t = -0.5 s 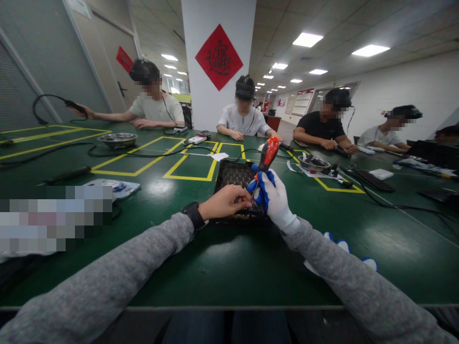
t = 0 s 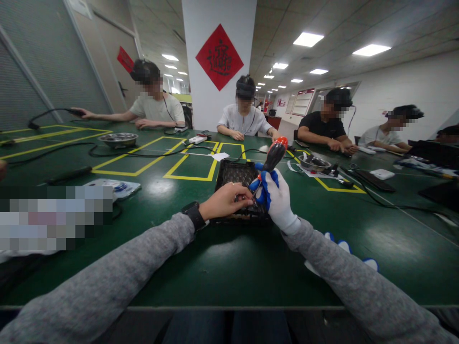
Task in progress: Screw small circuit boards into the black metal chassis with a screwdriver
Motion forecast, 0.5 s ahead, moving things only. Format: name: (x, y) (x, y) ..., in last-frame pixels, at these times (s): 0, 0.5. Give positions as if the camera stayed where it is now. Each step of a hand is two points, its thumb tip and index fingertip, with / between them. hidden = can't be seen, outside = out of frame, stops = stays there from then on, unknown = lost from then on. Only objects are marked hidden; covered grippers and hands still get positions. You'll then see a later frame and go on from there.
red and black screwdriver: (270, 164) (247, 195)
left hand: (254, 203)/(253, 202) (258, 200)/(260, 183)
right hand: (268, 173)/(261, 169) (261, 187)/(252, 176)

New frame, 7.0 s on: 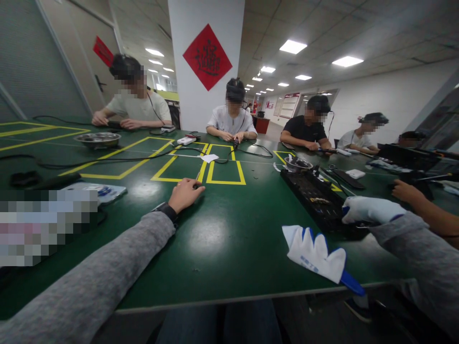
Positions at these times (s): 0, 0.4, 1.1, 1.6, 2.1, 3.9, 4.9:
black metal chassis: (320, 201) (319, 200) (319, 200) (318, 200) (317, 199) (237, 198) (231, 201)
left hand: (204, 187)/(201, 185) (203, 187)/(201, 185) (203, 187)/(201, 185) (203, 188)/(201, 185) (203, 187)/(201, 185) (197, 186)/(199, 183) (193, 184)/(195, 176)
right hand: (344, 219)/(344, 212) (344, 217)/(345, 219) (345, 219)/(344, 216) (342, 217)/(340, 216) (349, 224)/(345, 222) (255, 190)/(261, 198) (249, 186)/(255, 183)

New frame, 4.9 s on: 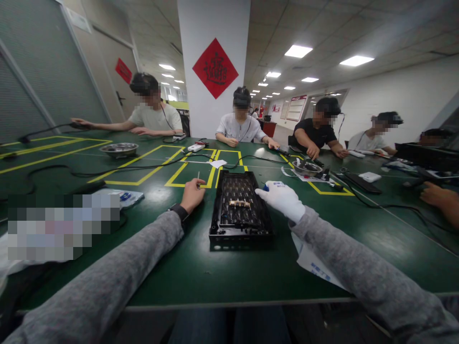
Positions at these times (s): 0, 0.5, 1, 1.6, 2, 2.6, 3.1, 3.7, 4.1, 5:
red and black screwdriver: hidden (251, 179) (272, 204) stops
small circuit board: (240, 204) (240, 204) (240, 204) (236, 202) (235, 200) (235, 196) (234, 201) (229, 220) (231, 226) (233, 227)
left hand: (203, 190)/(205, 182) (231, 180)/(226, 157) (219, 185)/(222, 179) (218, 189)/(224, 184) (218, 189)/(224, 185) (220, 187)/(225, 180) (235, 205)/(235, 202) (221, 189)/(224, 178) (219, 189)/(222, 183) (220, 189)/(223, 183)
right hand: (257, 191)/(263, 188) (257, 181)/(248, 170) (277, 204)/(263, 199) (245, 200)/(247, 191) (238, 202)/(242, 197) (238, 197)/(241, 196) (239, 203)/(239, 201) (239, 222)/(237, 219) (239, 229)/(238, 224) (239, 230)/(238, 224)

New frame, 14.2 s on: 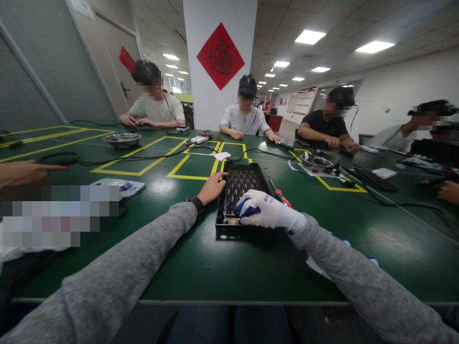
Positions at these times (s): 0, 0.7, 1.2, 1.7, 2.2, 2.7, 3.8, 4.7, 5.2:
red and black screwdriver: (279, 195) (279, 195) (279, 195) (279, 195) (279, 195) (277, 191) (272, 173) (272, 166) (271, 161)
left hand: (224, 182)/(229, 175) (224, 182)/(229, 175) (224, 182)/(229, 175) (224, 182)/(229, 175) (224, 181)/(229, 175) (223, 181)/(225, 175) (231, 179)/(234, 182) (241, 189)/(242, 184) (243, 185)/(244, 188)
right hand: (242, 223)/(241, 218) (242, 223)/(242, 219) (244, 222)/(242, 219) (245, 222)/(241, 219) (252, 194)/(239, 194) (272, 193)/(278, 193) (269, 174)/(265, 162) unknown

